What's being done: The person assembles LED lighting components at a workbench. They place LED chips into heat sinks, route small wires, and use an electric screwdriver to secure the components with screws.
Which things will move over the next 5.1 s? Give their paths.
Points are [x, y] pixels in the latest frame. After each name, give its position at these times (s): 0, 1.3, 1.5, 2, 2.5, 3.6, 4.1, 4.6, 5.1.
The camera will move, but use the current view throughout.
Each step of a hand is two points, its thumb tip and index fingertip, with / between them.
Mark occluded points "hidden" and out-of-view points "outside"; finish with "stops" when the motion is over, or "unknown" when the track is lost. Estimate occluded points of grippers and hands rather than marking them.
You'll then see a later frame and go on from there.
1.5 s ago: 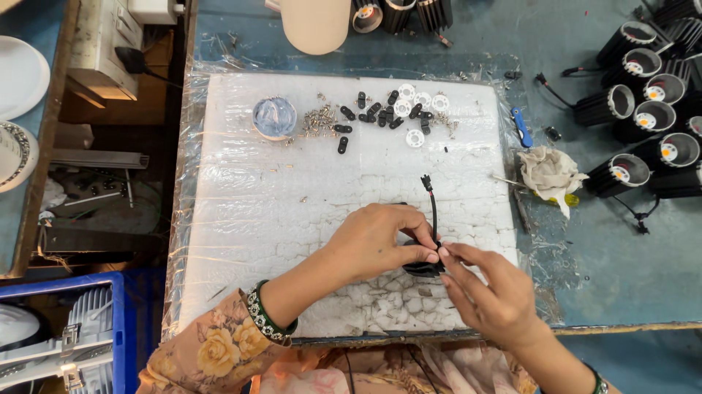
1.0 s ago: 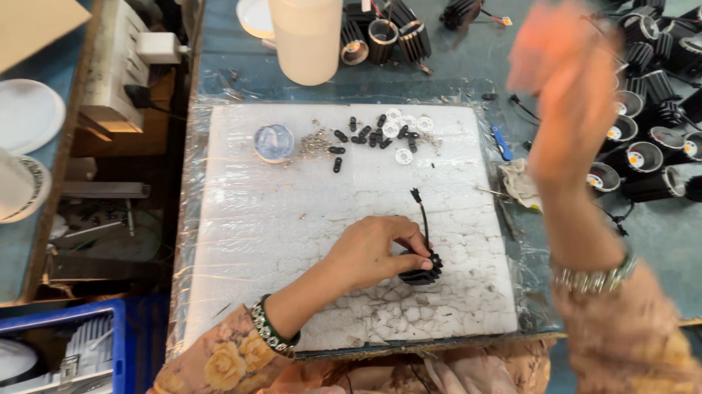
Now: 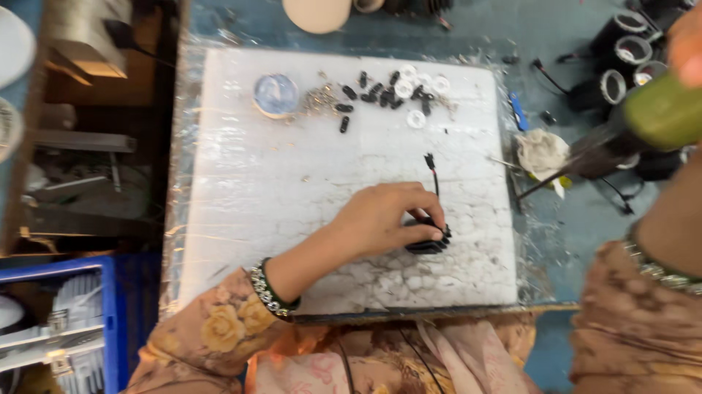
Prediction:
green electric screwdriver: [647, 118] [583, 228] [573, 224] [568, 211] [570, 211] [569, 220] [569, 221] [571, 218] [575, 218]
right hand: [647, 84]/[663, 91] [645, 240]/[677, 245] [631, 232]/[662, 240] [635, 207]/[654, 220] [648, 204]/[661, 214] [628, 221]/[652, 229] [638, 218]/[659, 231] stops

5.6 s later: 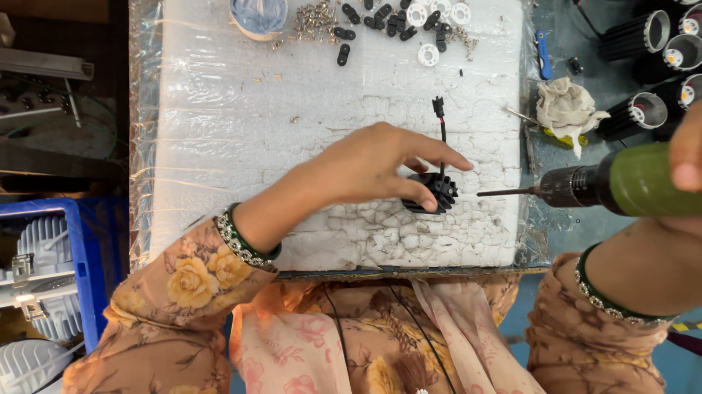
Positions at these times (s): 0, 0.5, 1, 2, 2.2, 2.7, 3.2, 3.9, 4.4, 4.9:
black finned heat sink with wire: [430, 194] [435, 183] [435, 183] [435, 183] [435, 183] [435, 183] [443, 184] [430, 186] [425, 185] [424, 187]
green electric screwdriver: [636, 195] [667, 209] outside outside outside outside outside [626, 195] [630, 187] [630, 184]
small silver screw: hidden hidden hidden [430, 24] [427, 110] [452, 161] [458, 169] [452, 180] [446, 179] hidden
left hand: [437, 205]/[465, 164] [399, 83]/[394, 75] [454, 22]/[462, 22] [431, 41]/[431, 28] [419, 107]/[419, 99] [436, 155]/[445, 144] [440, 175]/[445, 166] [435, 204]/[444, 171] [433, 183]/[434, 170] [431, 215]/[444, 174]

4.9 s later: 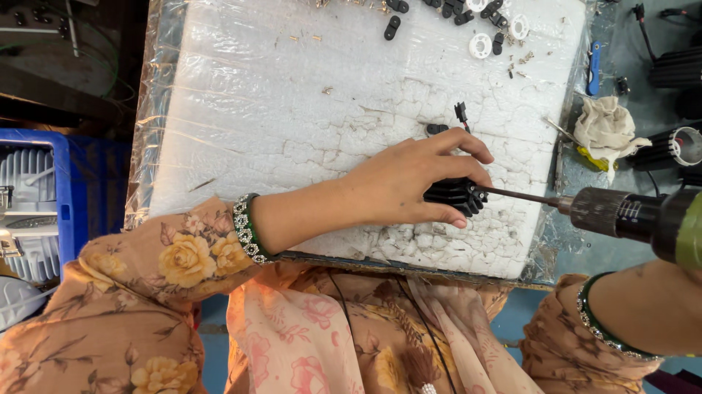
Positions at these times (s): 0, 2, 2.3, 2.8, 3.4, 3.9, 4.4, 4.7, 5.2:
black finned heat sink with wire: [456, 196] [465, 191] [457, 180] [449, 185] [448, 197] [449, 195] [450, 192] [443, 197] [436, 200]
green electric screwdriver: [678, 225] [616, 192] outside outside hidden hidden outside outside outside
left hand: [460, 228]/[483, 186] [457, 229]/[480, 187] [460, 225]/[480, 181] [470, 199]/[490, 182] [496, 208]/[501, 194] [493, 224]/[500, 167] [488, 225]/[497, 184] [484, 220]/[493, 168] [477, 222]/[481, 172]

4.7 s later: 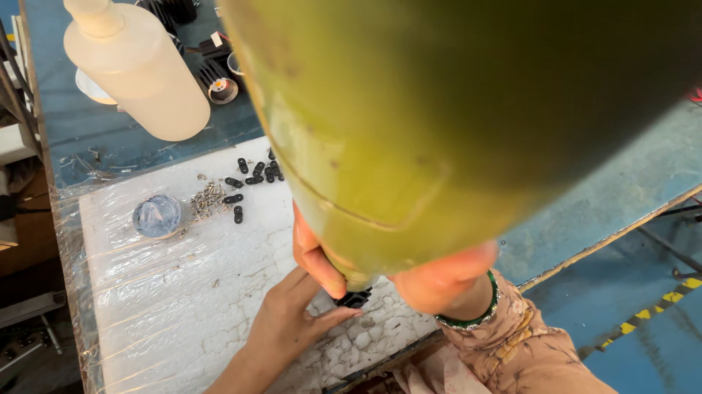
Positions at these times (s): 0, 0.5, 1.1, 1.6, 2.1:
green electric screwdriver: [417, 142] [448, 146] [458, 149] [417, 151] [369, 184]
left hand: [357, 315]/[342, 271] [356, 317]/[340, 276] [358, 319]/[340, 271] [360, 321]/[344, 292] [350, 324]/[332, 273]
right hand: [435, 213]/[401, 197] [474, 245]/[428, 203] [518, 241]/[453, 185] [451, 217]/[394, 197] [387, 233]/[300, 249]

